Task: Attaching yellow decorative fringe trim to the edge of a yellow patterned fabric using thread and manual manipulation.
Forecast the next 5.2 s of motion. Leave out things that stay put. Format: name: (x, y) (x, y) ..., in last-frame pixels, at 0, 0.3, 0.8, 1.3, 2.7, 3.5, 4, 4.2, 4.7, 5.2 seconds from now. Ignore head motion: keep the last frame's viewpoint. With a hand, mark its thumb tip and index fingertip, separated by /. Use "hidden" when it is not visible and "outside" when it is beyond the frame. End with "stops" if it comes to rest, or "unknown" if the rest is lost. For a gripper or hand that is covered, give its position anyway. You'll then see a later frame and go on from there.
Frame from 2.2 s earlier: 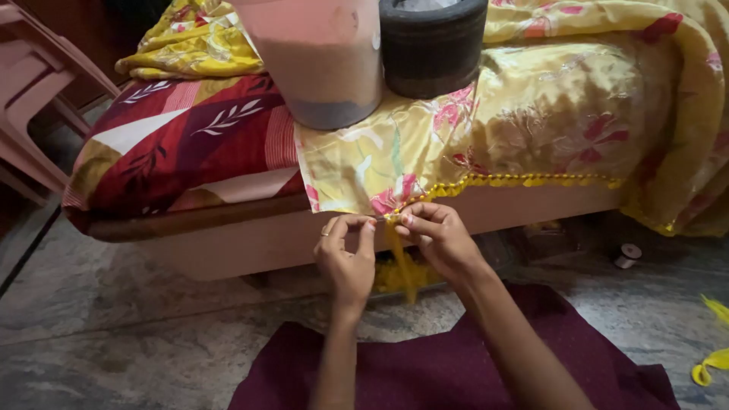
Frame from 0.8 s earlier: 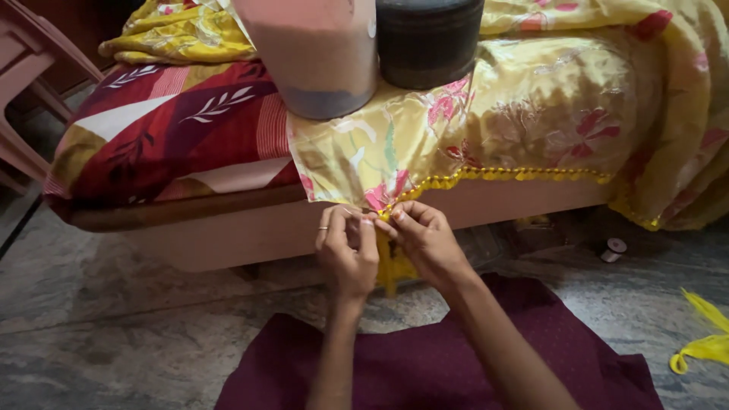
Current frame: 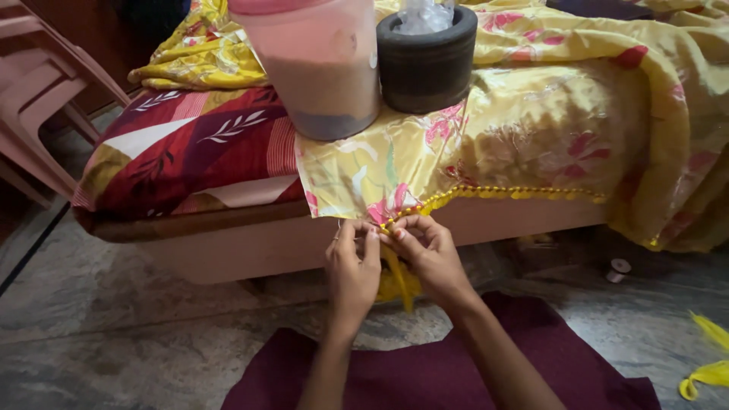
strand of yellow silk threads: (398, 273) (395, 271) (408, 271) (395, 293) (398, 267) (387, 255) (385, 237) (387, 241) (392, 254) (385, 266)
black-handled metal scissors: hidden hidden hidden hidden hidden hidden hidden hidden (526, 401) (446, 297)
left hand: (372, 230)/(371, 230) (384, 229)/(384, 220) (384, 222)/(382, 220) (387, 221)/(378, 216) (383, 200)/(394, 225) (378, 240)/(360, 212) (399, 227)/(370, 220) (391, 222)/(377, 226) (376, 214)/(370, 217) (355, 218)/(363, 227)
right hand: (397, 232)/(393, 229) (397, 230)/(396, 232) (399, 220)/(406, 186) (394, 220)/(392, 210) (409, 209)/(402, 197) (419, 316)/(418, 311) unknown

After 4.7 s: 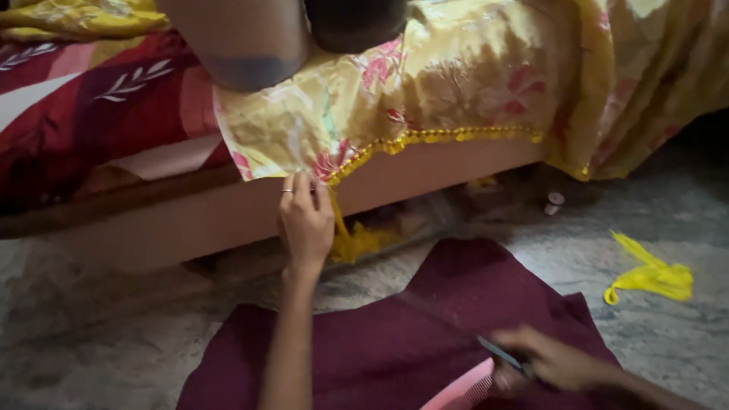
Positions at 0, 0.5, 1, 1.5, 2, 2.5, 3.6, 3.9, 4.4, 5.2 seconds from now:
strand of yellow silk threads: (339, 219) (334, 233) (331, 232) (333, 233) (336, 233) (338, 213) (342, 240) stops
black-handled metal scissors: (478, 339) (398, 255) (392, 256) (393, 256) (394, 254) (411, 251) (430, 202) (429, 195) (409, 184) (409, 185)
left hand: (318, 179)/(312, 183) (296, 186)/(306, 195) (295, 185)/(306, 196) (299, 185)/(309, 196) (301, 187)/(309, 196) (311, 184)/(308, 181) (327, 195)/(338, 193) (330, 197)/(342, 195) (326, 197)/(336, 201) (325, 198)/(337, 200)
right hand: (502, 367)/(482, 347) (428, 298)/(436, 304) (417, 296)/(431, 300) (416, 294)/(429, 299) (415, 291)/(426, 296) (429, 289)/(447, 296) (463, 247)/(483, 219) (461, 236)/(481, 207) (445, 219)/(449, 189) (452, 223)/(462, 194)

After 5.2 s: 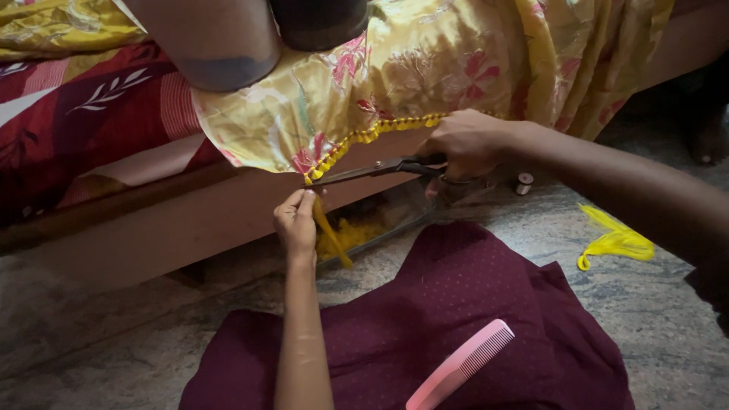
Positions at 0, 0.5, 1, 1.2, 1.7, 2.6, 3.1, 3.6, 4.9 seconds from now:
strand of yellow silk threads: (329, 230) (326, 226) (328, 230) (321, 225) (320, 232) (438, 283) (443, 284) (430, 266) (432, 300)
black-handled metal scissors: (387, 167) (388, 169) (391, 174) (407, 197) hidden hidden hidden hidden hidden
left hand: (309, 190)/(320, 191) (310, 190)/(322, 193) (306, 189)/(317, 186) (299, 191)/(313, 191) (295, 196)/(310, 193) (288, 253)/(295, 251) (311, 239)/(305, 243) (295, 219)/(285, 232) (334, 346)/(331, 344)
right hand: (431, 197)/(437, 172) (428, 202)/(438, 174) (427, 204)/(428, 183) (443, 236)/(451, 221) (469, 395)/(471, 392) (499, 288)/(494, 274) (506, 285)/(497, 283) (470, 283)/(460, 278) (476, 320)/(476, 318)

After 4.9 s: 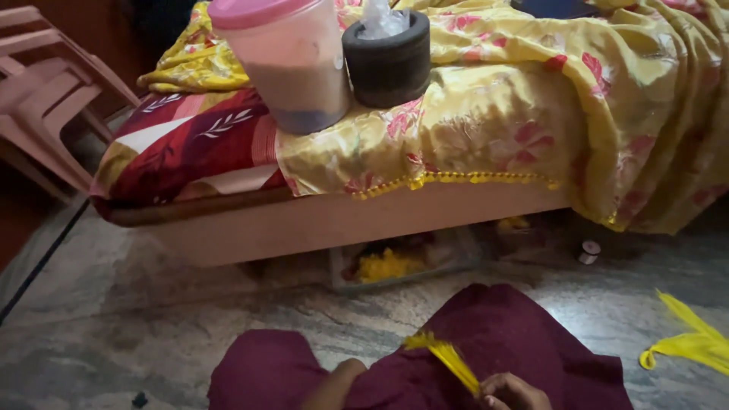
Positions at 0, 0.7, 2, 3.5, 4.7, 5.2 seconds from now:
strand of yellow silk threads: (449, 358) (445, 372) (374, 246) (378, 271) (369, 255) (371, 253)
left hand: (354, 367)/(353, 364) (381, 371)/(386, 366) (364, 209)/(366, 208) (340, 197)/(349, 194) (346, 199)/(348, 192) (345, 199)/(348, 192)
right hand: (486, 394)/(487, 392) outside/(477, 408) (391, 213)/(386, 208) (380, 238)/(375, 233) (364, 216)/(363, 211) (365, 215)/(364, 211)

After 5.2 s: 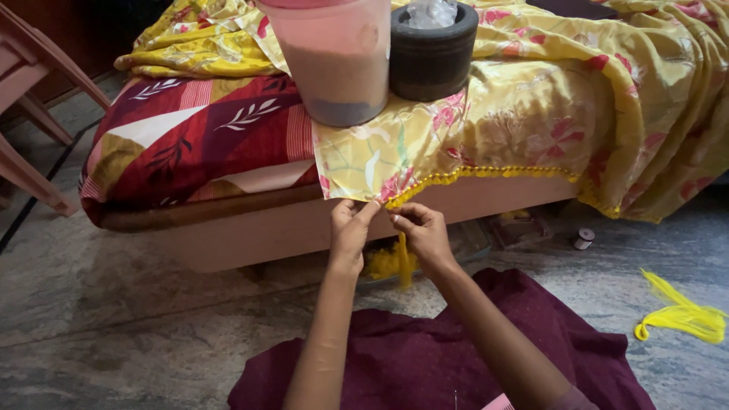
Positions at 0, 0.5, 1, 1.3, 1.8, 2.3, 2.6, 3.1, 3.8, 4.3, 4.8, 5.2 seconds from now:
strand of yellow silk threads: (404, 257) (390, 260) (400, 266) (405, 259) (385, 266) (393, 266) (388, 262) (405, 251) (406, 260) (404, 261) (405, 253) (413, 260)
left hand: (376, 201)/(376, 193) (373, 197)/(375, 194) (375, 199)/(375, 190) (375, 200)/(376, 190) (375, 201)/(374, 192) (380, 203)/(374, 192) (381, 203)/(371, 187) (378, 204)/(365, 192) (379, 203)/(371, 189) (384, 204)/(373, 188) (395, 207)/(389, 183) (403, 214)/(411, 198)
right hand: (394, 217)/(391, 212) (388, 219)/(387, 219) (392, 222)/(390, 216) (392, 220)/(389, 215) (386, 219)/(382, 215) (389, 222)/(389, 220) (392, 219)/(392, 213) (397, 223)/(396, 219) (393, 222)/(392, 218) (412, 207)/(409, 201) (402, 192)/(404, 182) (409, 182)/(409, 181)

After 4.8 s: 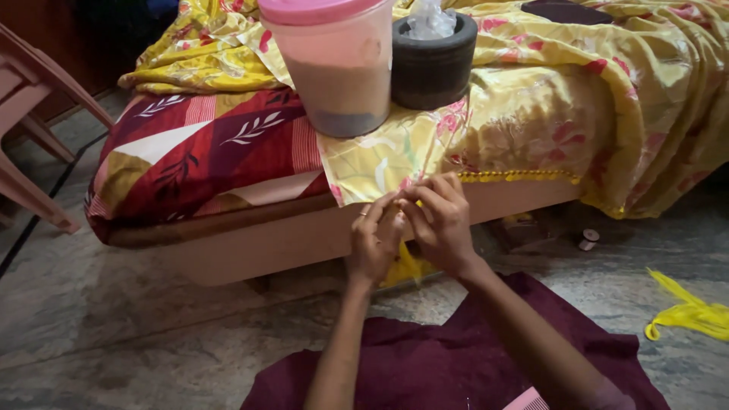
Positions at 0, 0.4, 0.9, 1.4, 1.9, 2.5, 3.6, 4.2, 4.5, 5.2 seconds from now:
yellow floral fabric with tassel trim: (492, 125) (491, 131) (497, 131) (496, 130) (494, 145) (504, 128) (503, 131) (493, 135) (493, 133) (493, 128)
strand of yellow silk threads: (408, 260) (416, 267) (404, 251) (408, 250) (404, 195) (430, 122) (416, 302) (391, 248) stops
left hand: (396, 215)/(390, 192) (404, 222)/(412, 206) (400, 207)/(411, 207) (393, 213)/(405, 214) (386, 208)/(407, 208) (389, 208)/(409, 208) (385, 222)/(378, 231) (385, 230)/(379, 240) (383, 229)/(378, 240) (390, 218)/(398, 222)
right hand: (403, 201)/(405, 191) (410, 191)/(409, 190) (402, 191)/(407, 191) (401, 179)/(402, 180) (436, 76)/(435, 80) outside outside (403, 282)/(404, 287) (389, 217)/(381, 222) (395, 230)/(387, 232)

